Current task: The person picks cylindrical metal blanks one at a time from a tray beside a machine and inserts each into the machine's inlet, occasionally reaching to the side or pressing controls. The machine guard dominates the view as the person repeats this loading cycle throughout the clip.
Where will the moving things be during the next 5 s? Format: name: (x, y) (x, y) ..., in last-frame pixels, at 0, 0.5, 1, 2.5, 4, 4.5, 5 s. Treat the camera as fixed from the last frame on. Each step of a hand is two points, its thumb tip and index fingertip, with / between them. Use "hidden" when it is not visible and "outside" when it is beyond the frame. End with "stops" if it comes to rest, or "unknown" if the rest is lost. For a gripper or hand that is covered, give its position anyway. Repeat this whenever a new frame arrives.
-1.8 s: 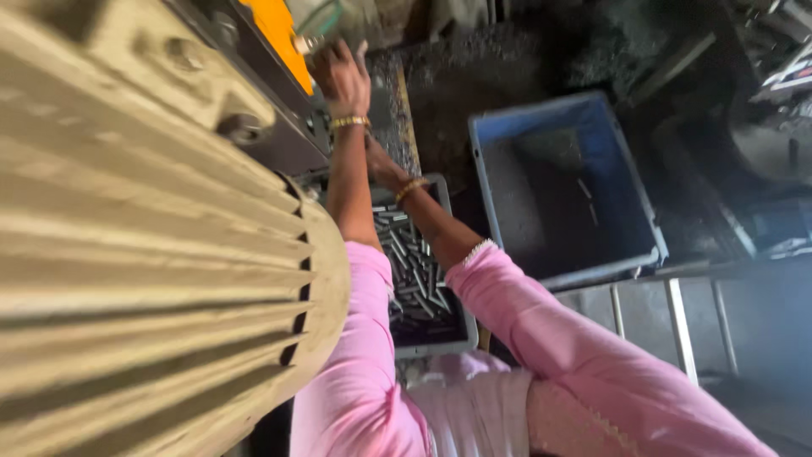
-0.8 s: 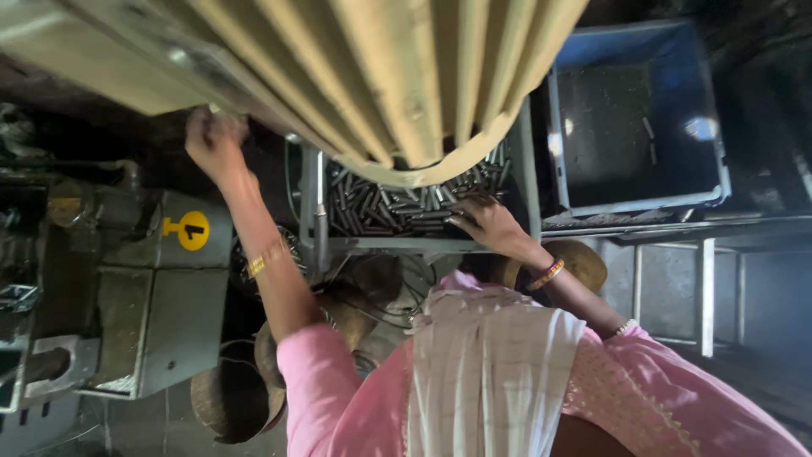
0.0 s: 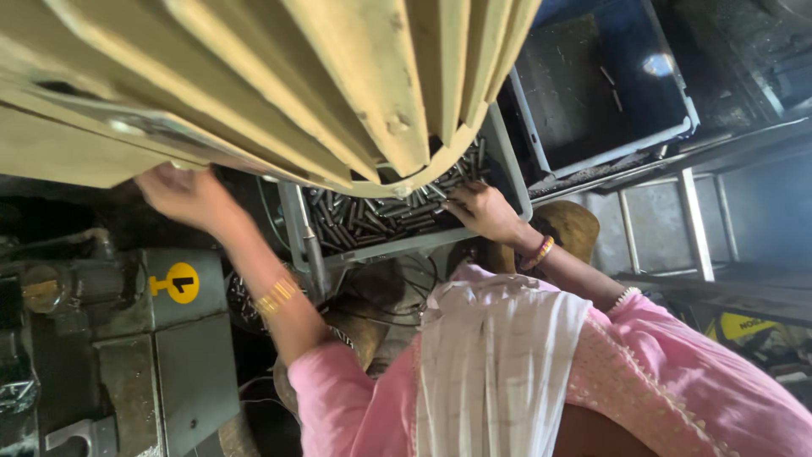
left hand: (181, 137)/(154, 131) (411, 196)/(398, 199) (413, 191)/(403, 199) (410, 197)/(403, 201) (379, 209)/(371, 197) (375, 206)/(368, 201) (385, 191)/(371, 179)
right hand: (445, 208)/(453, 200) (396, 110)/(392, 96) (409, 140)/(397, 117) (444, 193)/(444, 180) unknown

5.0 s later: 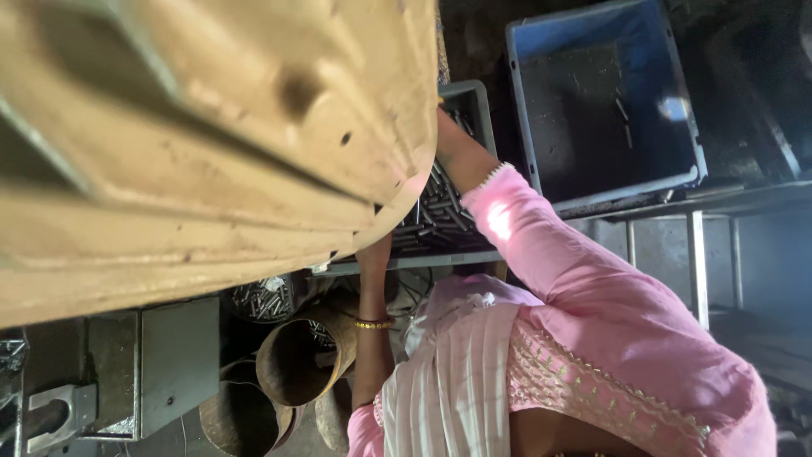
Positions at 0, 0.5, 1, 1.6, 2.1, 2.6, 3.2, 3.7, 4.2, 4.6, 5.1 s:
left hand: (391, 204)/(379, 192) (382, 215)/(374, 211) (388, 208)/(383, 214) (395, 210)/(392, 212) (397, 207)/(394, 210) (394, 215)/(388, 213) (394, 220)/(378, 206) (429, 59)/(412, 33) outside (401, 102)/(440, 96) (243, 121)/(188, 103)
right hand: (350, 79)/(344, 73) (562, 243)/(570, 236) (403, 197)/(411, 183) (388, 107)/(396, 82) (379, 78)/(395, 53) (387, 37)/(398, 8) unknown

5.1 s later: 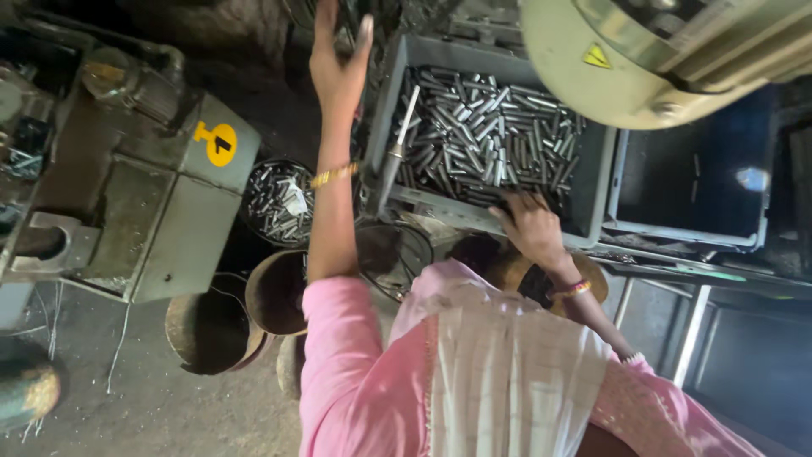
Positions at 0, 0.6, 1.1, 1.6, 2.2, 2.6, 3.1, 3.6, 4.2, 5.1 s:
left hand: (373, 14)/outside outside (460, 172)/(445, 156) (453, 170)/(437, 163) (446, 173)/(431, 163) (442, 167)/(430, 154) (440, 167)/(434, 158) (653, 30)/outside outside (428, 192)/(415, 175)
right hand: (492, 212)/(505, 192) (489, 212)/(509, 189) (484, 202)/(495, 190) (491, 161)/(489, 138) (495, 199)/(504, 186) (495, 209)/(506, 201) (506, 197)/(513, 193) (562, 31)/(572, 8) outside outside

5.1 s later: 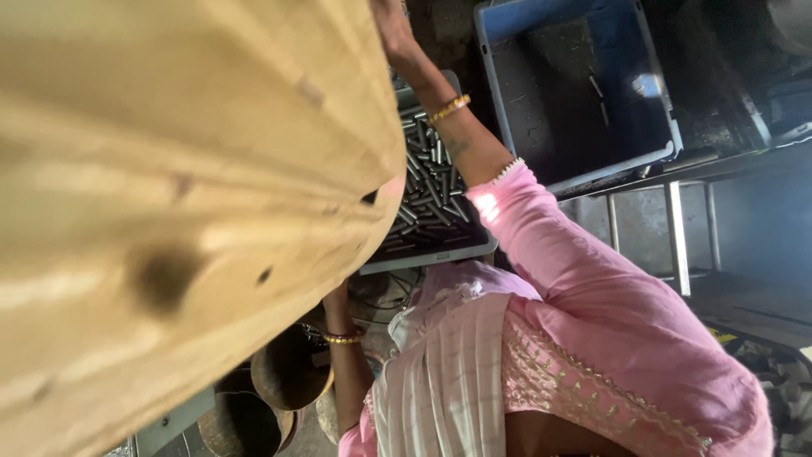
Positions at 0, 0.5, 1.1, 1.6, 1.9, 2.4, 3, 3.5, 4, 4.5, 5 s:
left hand: (347, 240)/(329, 229) (350, 222)/(321, 215) (351, 221)/(344, 222) (355, 218)/(346, 221) (353, 215)/(344, 220) (361, 213)/(351, 217) (356, 213)/(350, 218) (354, 221)/(340, 228) (347, 225)/(337, 228) (346, 226)/(329, 222) outside
right hand: (332, 18)/(321, 10) (336, 104)/(331, 88) (489, 134)/(499, 122) (452, 213)/(459, 203) (386, 209)/(389, 191) (399, 206)/(401, 192) (346, 89)/(343, 71) (324, 35)/(306, 31) outside outside outside/(315, 5)

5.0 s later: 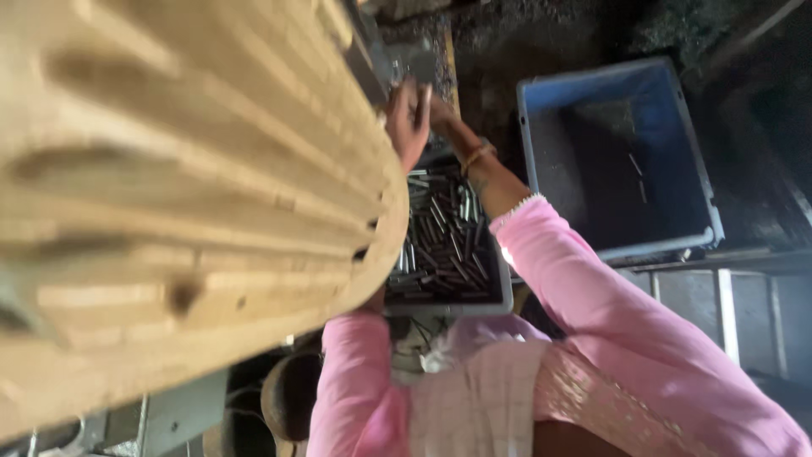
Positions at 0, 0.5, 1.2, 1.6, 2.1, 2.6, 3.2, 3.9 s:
left hand: (436, 72)/(420, 54) outside (214, 187)/(182, 172) (228, 134)/(197, 123) (351, 275)/(305, 234) (391, 264)/(362, 245) (383, 260)/(349, 243) (381, 260)/(347, 244)
right hand: (363, 75)/(367, 78) (359, 108)/(363, 76) (430, 286)/(445, 264) (438, 281)/(451, 256) (429, 283)/(443, 258) (429, 282)/(445, 273) (430, 282)/(445, 276) (429, 286)/(443, 285)

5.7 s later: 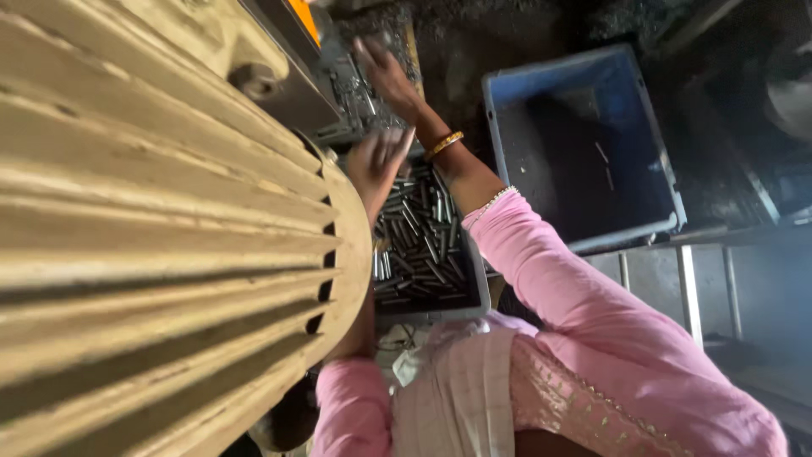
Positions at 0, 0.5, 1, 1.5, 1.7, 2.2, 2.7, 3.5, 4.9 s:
metal hand file with grey handle: (231, 353) (231, 353) (231, 353) (231, 353) (231, 353) (247, 331) (269, 318) (275, 244) (268, 298)
left hand: (404, 134)/(407, 121) (344, 299)/(334, 292) (347, 279)/(334, 268) (314, 335)/(308, 334) (294, 344)/(251, 348) (288, 336)/(224, 328) (310, 326)/(283, 296) (312, 226)/(292, 202) (360, 295)/(347, 282)

